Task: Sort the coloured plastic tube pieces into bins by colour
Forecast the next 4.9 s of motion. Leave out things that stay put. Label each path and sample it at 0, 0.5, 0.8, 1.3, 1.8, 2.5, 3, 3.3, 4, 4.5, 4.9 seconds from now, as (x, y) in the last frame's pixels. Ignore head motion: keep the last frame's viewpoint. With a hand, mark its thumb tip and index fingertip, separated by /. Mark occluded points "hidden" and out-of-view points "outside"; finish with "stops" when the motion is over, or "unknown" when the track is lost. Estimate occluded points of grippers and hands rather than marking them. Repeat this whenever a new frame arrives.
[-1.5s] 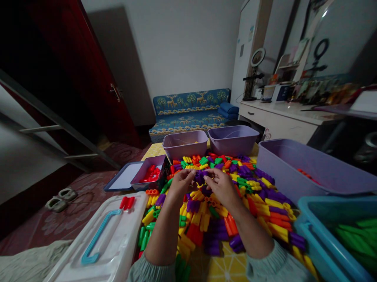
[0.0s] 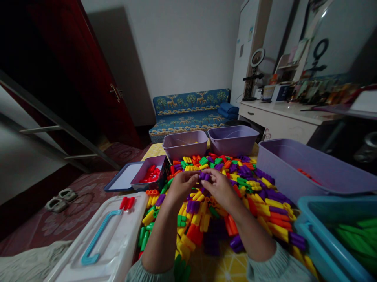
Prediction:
purple tube pieces: (204, 177) (210, 169) (237, 124) hidden hidden hidden hidden hidden hidden hidden hidden
yellow tube pieces: hidden hidden hidden hidden hidden hidden (205, 182) (205, 180) (191, 140) hidden hidden
left hand: (203, 175)/(203, 176) (216, 169)/(215, 173) (221, 133)/(214, 125) (204, 190)/(202, 179) (197, 184)/(201, 176) (192, 200)/(193, 194) (190, 185)/(195, 173) (200, 179)/(200, 175) (190, 136)/(186, 132) (197, 186)/(200, 174) (198, 187)/(201, 177)
right hand: (202, 181)/(200, 173) (208, 171)/(204, 167) (222, 135)/(235, 125) (215, 180)/(212, 175) (207, 184)/(205, 175) (220, 177)/(216, 168) (209, 187)/(203, 177) (207, 184)/(202, 174) (195, 137)/(197, 132) (216, 179)/(211, 166) (209, 187)/(204, 178)

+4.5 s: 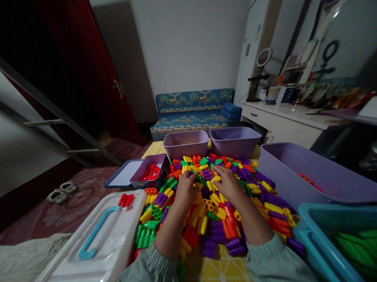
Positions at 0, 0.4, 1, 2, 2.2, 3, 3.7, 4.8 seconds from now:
purple tube pieces: hidden (202, 182) (201, 178) (203, 176) (204, 176) (224, 130) hidden hidden
left hand: (196, 187)/(199, 175) (197, 187)/(200, 178) (200, 182)/(203, 175) (201, 178)/(200, 172) (203, 180)/(201, 173) (214, 135)/(211, 125) (193, 201)/(193, 186) (203, 187)/(200, 163)
right hand: (216, 180)/(211, 167) (208, 188)/(203, 178) (207, 184)/(204, 174) (204, 180)/(201, 175) (206, 179)/(203, 175) (219, 136)/(223, 129) (222, 188)/(221, 185) (206, 182)/(204, 168)

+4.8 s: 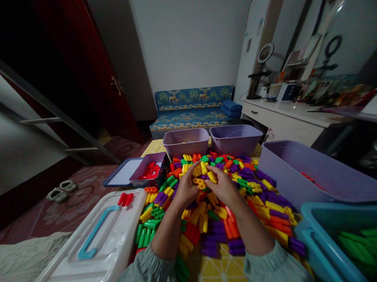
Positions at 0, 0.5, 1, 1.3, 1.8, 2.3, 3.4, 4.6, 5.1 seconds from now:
yellow tube pieces: (203, 176) (203, 173) (204, 171) (204, 170) (203, 169) (201, 170) (202, 171) (191, 139) hidden
left hand: (203, 185)/(201, 162) (207, 179)/(201, 163) (204, 176)/(203, 167) (204, 176)/(200, 162) (202, 174)/(199, 163) (196, 179)/(195, 158) (200, 171)/(202, 167) (186, 137)/(186, 132) (204, 185)/(206, 176)
right hand: (206, 180)/(204, 166) (207, 176)/(205, 166) (207, 175)/(206, 167) (206, 174)/(205, 169) (206, 173)/(207, 168) (205, 175)/(205, 168) (203, 175)/(203, 170) (191, 143)/(194, 135) (209, 172)/(207, 169)

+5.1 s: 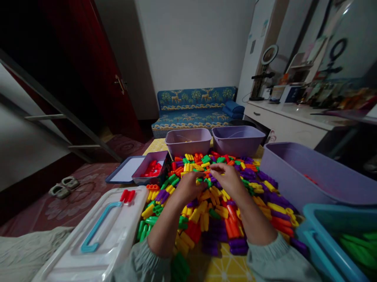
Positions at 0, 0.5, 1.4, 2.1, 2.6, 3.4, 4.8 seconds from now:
purple tube pieces: hidden hidden (208, 171) (204, 169) (201, 183) (206, 180) hidden
left hand: (205, 184)/(208, 176) (209, 196)/(207, 180) (202, 180)/(200, 168) (209, 181)/(205, 183) (189, 211)/(191, 197) (200, 175)/(196, 166) (201, 177)/(202, 169)
right hand: (211, 171)/(208, 168) (225, 189)/(213, 171) (208, 173)/(208, 172) (203, 173)/(205, 184) (201, 178)/(210, 185) (204, 173)/(206, 177) (227, 165)/(227, 160)

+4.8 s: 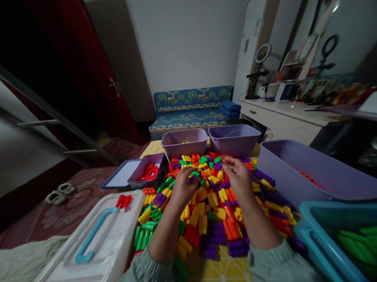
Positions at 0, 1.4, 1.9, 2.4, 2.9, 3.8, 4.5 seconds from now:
green tube piece: (195, 174) (205, 175) (213, 169) hidden hidden hidden hidden
left hand: (198, 179)/(198, 170) (208, 180)/(204, 171) (205, 175)/(205, 169) (203, 176)/(203, 172) (198, 199)/(205, 189) (190, 181)/(190, 173) (191, 184)/(194, 178)
right hand: (223, 166)/(223, 161) (208, 181)/(204, 169) (207, 172)/(211, 161) outside (210, 189)/(207, 178) (211, 180)/(207, 172) (208, 181)/(206, 176)

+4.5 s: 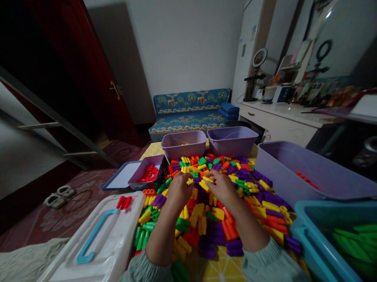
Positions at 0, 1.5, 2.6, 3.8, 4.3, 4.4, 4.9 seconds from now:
left hand: (191, 185)/(194, 179) (193, 194)/(193, 181) (197, 189)/(201, 176) (198, 181)/(201, 176) (197, 179)/(201, 178) (196, 182)/(200, 178) (181, 192)/(185, 183)
right hand: (207, 181)/(205, 176) (212, 182)/(208, 175) (206, 192)/(197, 183) (204, 184)/(201, 175) (201, 184)/(201, 181) stops

